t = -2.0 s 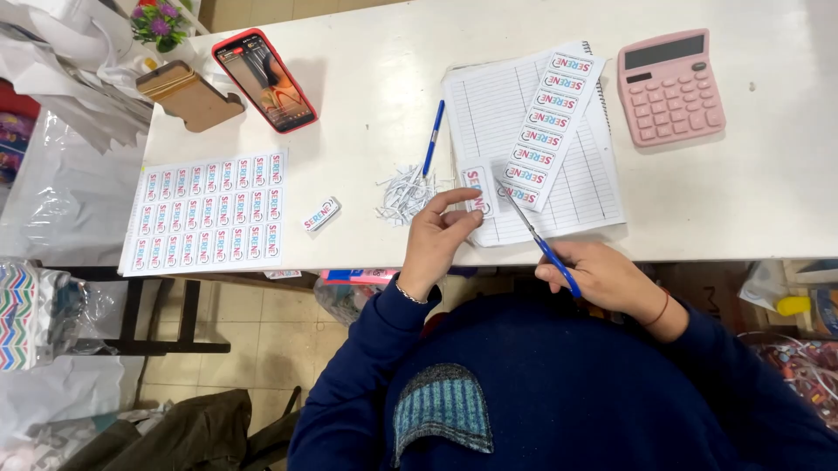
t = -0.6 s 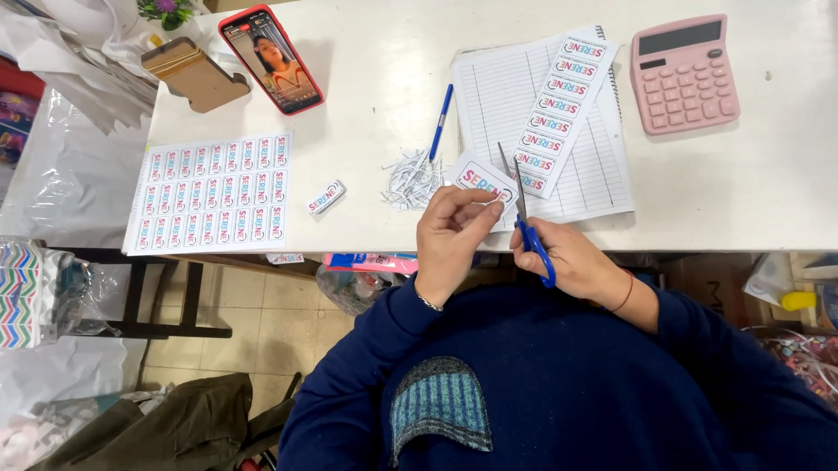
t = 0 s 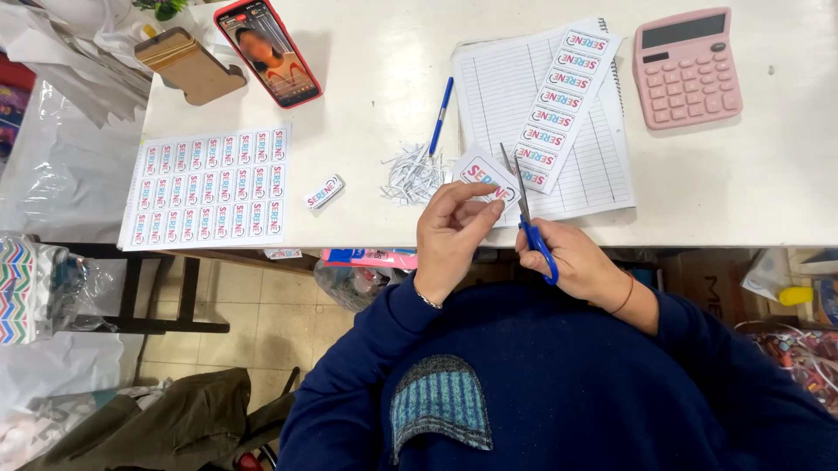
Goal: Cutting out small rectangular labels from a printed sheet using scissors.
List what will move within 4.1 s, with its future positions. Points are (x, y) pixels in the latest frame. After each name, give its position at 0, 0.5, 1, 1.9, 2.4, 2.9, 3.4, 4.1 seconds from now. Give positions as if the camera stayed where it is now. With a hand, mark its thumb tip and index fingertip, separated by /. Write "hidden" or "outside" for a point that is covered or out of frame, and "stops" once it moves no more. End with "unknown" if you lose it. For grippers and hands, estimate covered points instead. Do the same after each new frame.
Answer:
single SERENE label: (487, 183) (491, 183) (494, 179) (495, 193) (493, 193) (493, 193) (498, 201) (495, 202)
left hand: (497, 212)/(490, 191) (497, 211)/(496, 183) (497, 206)/(497, 178) (501, 196)/(493, 216) (500, 196)/(491, 216) (495, 195)/(494, 207) (496, 194)/(493, 209) (491, 195)/(490, 213)
right hand: (520, 259)/(525, 249) (527, 265)/(539, 258) (526, 260)/(539, 257) (524, 265)/(537, 261) (522, 263)/(534, 260) (522, 261)/(537, 265) stops

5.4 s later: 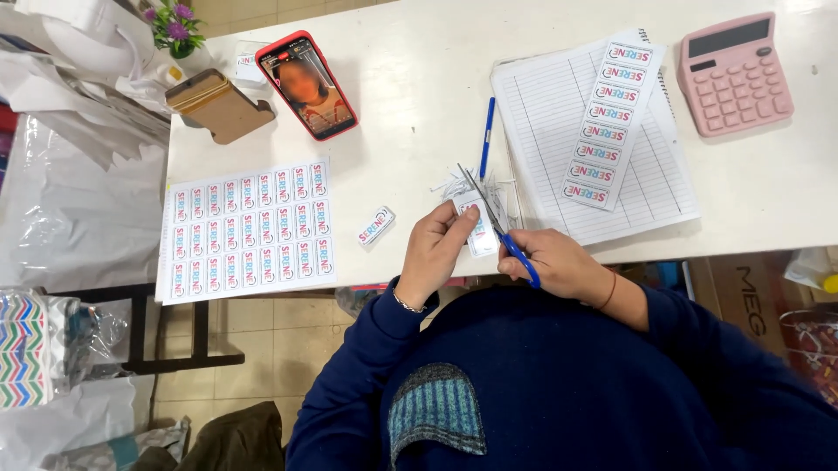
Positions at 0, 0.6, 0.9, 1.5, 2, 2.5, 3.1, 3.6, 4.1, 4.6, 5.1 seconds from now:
blue-handled scissors: (501, 233) (495, 235) (496, 236) (503, 240) (512, 243) (521, 243) (521, 243) (518, 241) (525, 237) (524, 222) (538, 218)
single SERENE label: (477, 224) (467, 226) (464, 225) (458, 225) (463, 225) (471, 222) (469, 220) (473, 216) (480, 211) (483, 198) (492, 202)
left hand: (473, 212)/(481, 219) (465, 213)/(478, 216) (465, 213)/(478, 219) (462, 213)/(470, 226) (473, 214)/(472, 230) (484, 213)/(482, 229) (485, 211)/(482, 226) (484, 205)/(491, 212) (491, 197)/(499, 207) (500, 221)/(505, 210) (502, 195)/(520, 211)
right hand: (498, 265)/(509, 263) (487, 269)/(501, 265) (487, 269)/(501, 266) (497, 277)/(516, 270) (506, 284)/(526, 273) (514, 285)/(532, 276) (512, 282)/(535, 277) (509, 280)/(526, 277) (512, 270)/(532, 272) (520, 254)/(535, 266) (537, 246)/(556, 266)

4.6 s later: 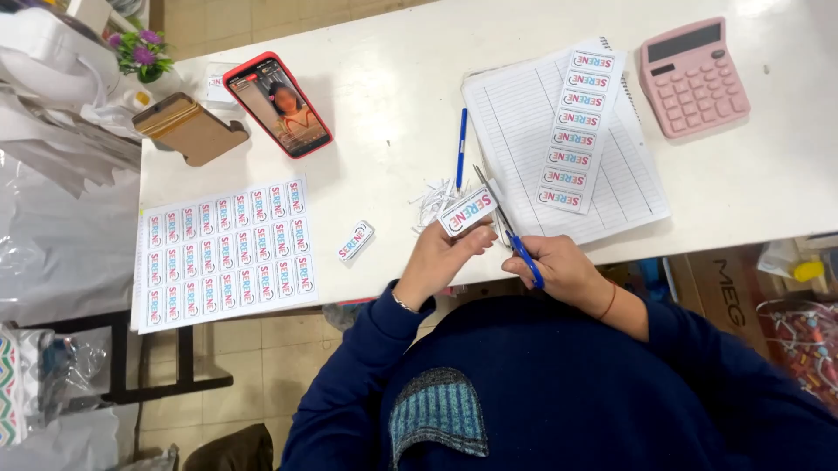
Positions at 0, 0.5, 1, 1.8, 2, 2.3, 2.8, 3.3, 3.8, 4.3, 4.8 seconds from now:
blue-handled scissors: (508, 232) (522, 227) (536, 245) (539, 237) (536, 236) (533, 238) (535, 243) (540, 243) (540, 243) (540, 241) (533, 239)
single SERENE label: (466, 211) (476, 214) (483, 236) (504, 236) (504, 237) (496, 238) (489, 236) (489, 231) (490, 224) (491, 216) (487, 216)
left hand: (484, 233)/(488, 220) (485, 207)/(503, 221) (497, 230)/(508, 230) (521, 233)/(531, 240) (519, 232)/(531, 238) (513, 236)/(523, 240) (503, 238)/(512, 238) (502, 234)/(508, 240) (500, 228)/(504, 239) (501, 222)/(503, 231) (496, 221)/(499, 232)
right hand: (506, 264)/(521, 275) (522, 255)/(542, 274) (551, 279)/(542, 280) (552, 274)/(549, 272) (546, 272)/(550, 273) (544, 274)/(552, 274) (547, 280)/(553, 272) (552, 283)/(558, 270) (555, 283)/(560, 267) (551, 279)/(561, 269) (545, 277)/(564, 271)

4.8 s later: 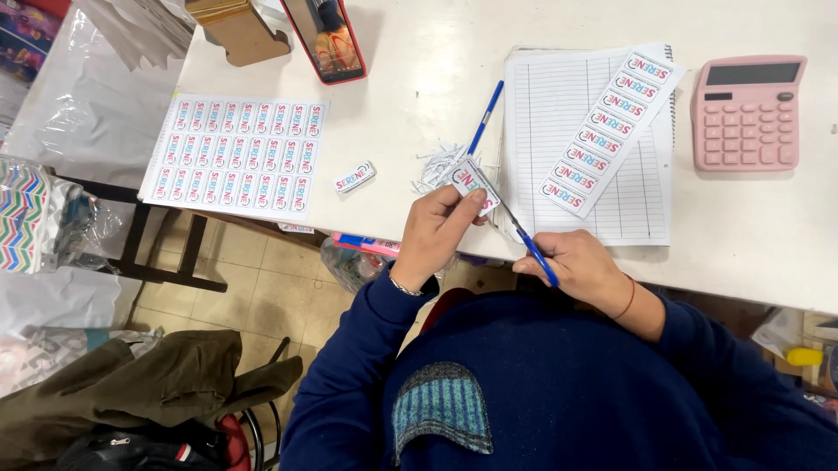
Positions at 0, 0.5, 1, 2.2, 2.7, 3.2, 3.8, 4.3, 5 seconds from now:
blue-handled scissors: (519, 229) (501, 232) (468, 233) (468, 230) (489, 213) (510, 215) (529, 224) (534, 224) (515, 220)
single SERENE label: (474, 188) (462, 197) (431, 192) (444, 199) (465, 184) (489, 202) (508, 214) (501, 213) (480, 206)
left hand: (480, 194)/(483, 208) (454, 185)/(452, 208) (428, 181)/(420, 201) (443, 185)/(437, 205) (462, 170)/(469, 188) (486, 187)/(484, 208) (504, 202)/(497, 222) (502, 197)/(498, 216) (480, 191)/(483, 207)
right hand: (516, 267)/(539, 269) (496, 267)/(519, 276) (450, 265)/(467, 267) (443, 254)/(460, 260) (471, 236)/(483, 246) (505, 247)/(512, 252) (522, 259)/(535, 258) (525, 260)/(537, 258) (507, 254)/(522, 252)

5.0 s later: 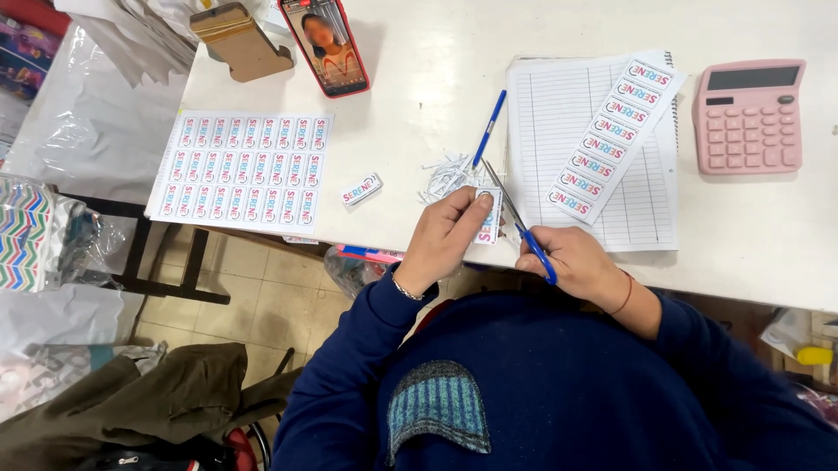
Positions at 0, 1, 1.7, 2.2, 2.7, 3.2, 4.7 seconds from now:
blue-handled scissors: (521, 228) (450, 243) (451, 247) (461, 247) (461, 246) (456, 240) (521, 184)
single SERENE label: (487, 216) (400, 223) (389, 218) (408, 208) (410, 203) (415, 207) (461, 143)
left hand: (487, 201)/(490, 217) (405, 210)/(409, 225) (396, 206)/(397, 221) (417, 204)/(432, 212) (418, 199)/(433, 206) (423, 204)/(437, 209) (472, 150)/(467, 156)
right hand: (514, 262)/(528, 259) (429, 278)/(451, 274) (431, 284)/(457, 278) (439, 279)/(461, 279) (439, 273)/(463, 282) (434, 268)/(450, 274) (513, 218)/(540, 216)

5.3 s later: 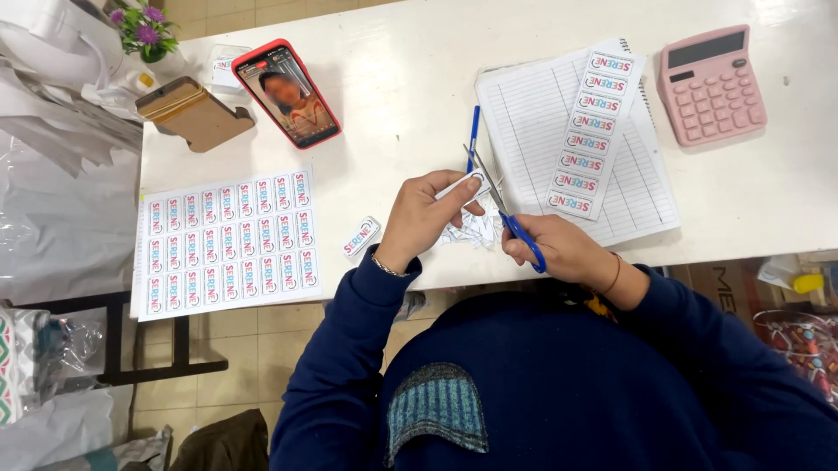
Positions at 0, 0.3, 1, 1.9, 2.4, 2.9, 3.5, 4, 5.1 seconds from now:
blue-handled scissors: (504, 215) (501, 219) (498, 221) (474, 245) (471, 256) (473, 254) (489, 244) (499, 235) (522, 242)
single SERENE label: (462, 187) (457, 195) (451, 195) (424, 217) (421, 224) (426, 219) (445, 209) (455, 204) (485, 219)
left hand: (475, 182)/(481, 189) (469, 190)/(475, 197) (466, 192)/(471, 197) (437, 214)/(446, 217) (435, 222)/(444, 225) (439, 218)/(448, 221) (462, 206)/(469, 211) (469, 199)/(476, 205) (481, 212)/(479, 198)
right hand: (502, 245)/(510, 249) (498, 252)/(509, 252) (494, 255)/(505, 253) (464, 276)/(478, 275) (457, 289)/(473, 289) (460, 287)/(477, 286) (476, 274)/(493, 276) (488, 263)/(504, 268) (523, 272)/(526, 282)

